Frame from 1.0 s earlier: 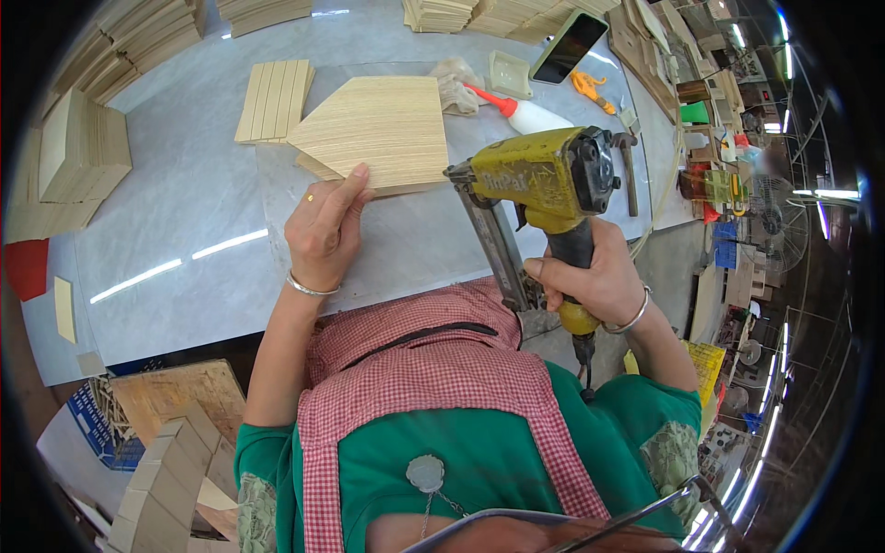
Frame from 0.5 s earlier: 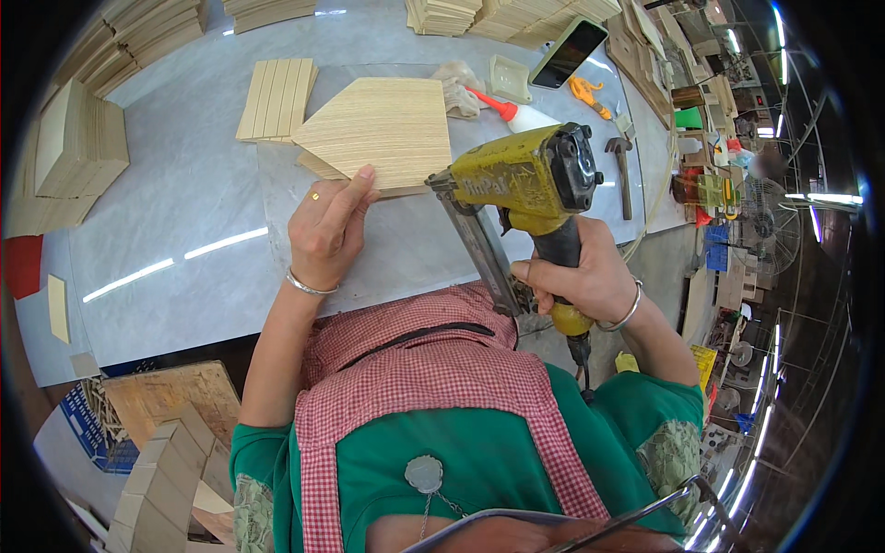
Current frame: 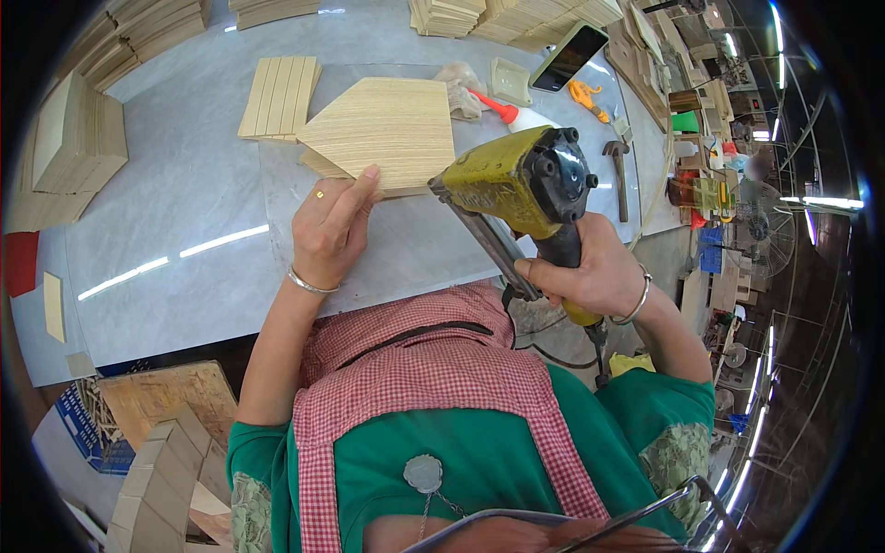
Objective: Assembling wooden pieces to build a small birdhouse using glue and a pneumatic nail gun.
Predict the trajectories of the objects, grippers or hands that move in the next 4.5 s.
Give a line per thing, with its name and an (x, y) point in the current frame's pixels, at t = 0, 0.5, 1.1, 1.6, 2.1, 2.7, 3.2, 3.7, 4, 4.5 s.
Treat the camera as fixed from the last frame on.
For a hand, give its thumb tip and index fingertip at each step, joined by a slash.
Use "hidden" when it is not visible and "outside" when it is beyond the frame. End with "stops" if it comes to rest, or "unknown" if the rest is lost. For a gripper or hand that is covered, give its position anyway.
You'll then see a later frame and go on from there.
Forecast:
yellow pneumatic nail gun: (526, 196) (479, 192) (476, 195) (611, 183) (596, 168) stops
wooden birdhouse assembly: (386, 134) (380, 130) (377, 130) (384, 135) (407, 175) (404, 147) (413, 136) stops
left hand: (373, 190)/(378, 167) (372, 198)/(377, 165) (344, 213)/(374, 168) (376, 196)/(377, 172) (351, 150)/(345, 136) (406, 91)/(402, 87) (401, 195)/(419, 175) (395, 189)/(414, 173) stops
right hand: (526, 272)/(528, 243) (490, 278)/(494, 244) (485, 279)/(495, 242) (586, 215)/(595, 208) (578, 188)/(603, 177) (432, 210)/(434, 179) (425, 189)/(424, 180) (430, 188)/(428, 175) stops

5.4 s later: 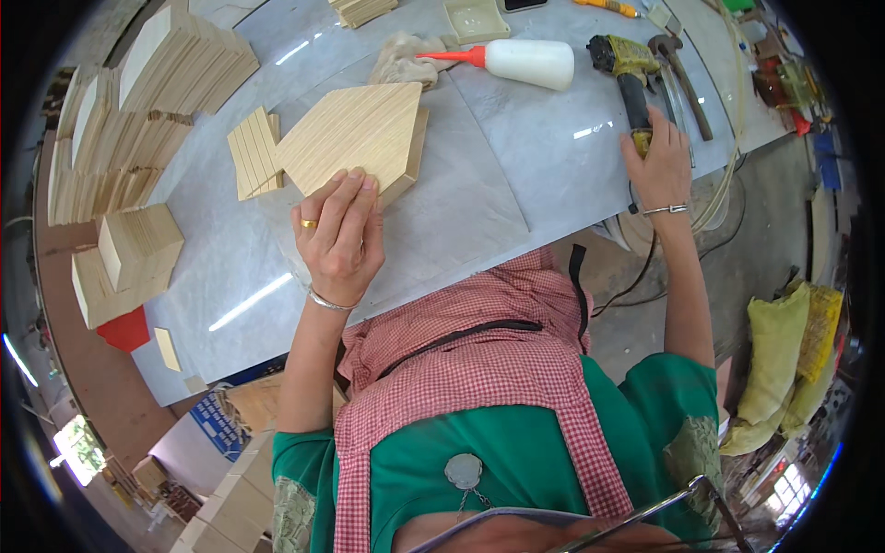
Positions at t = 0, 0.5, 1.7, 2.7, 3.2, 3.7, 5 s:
yellow pneumatic nail gun: (633, 83) (660, 93) (408, 180) (322, 246) (304, 263) (628, 96) (638, 162)
wooden birdhouse assembly: (357, 141) (353, 139) (352, 140) (328, 151) (327, 152) (355, 145) (301, 237)
left hand: (366, 200)/(371, 179) (381, 197)/(378, 176) (389, 195)/(383, 175) (350, 241)/(338, 174) (349, 240)/(336, 174) (359, 206)/(335, 121) (326, 327)/(250, 280)
right hand: (630, 129)/(650, 102) (658, 126)/(665, 104) (481, 254)/(507, 222) (433, 302)/(459, 258) (428, 307)/(456, 246) (638, 144)/(653, 128) (357, 197)/(349, 179)

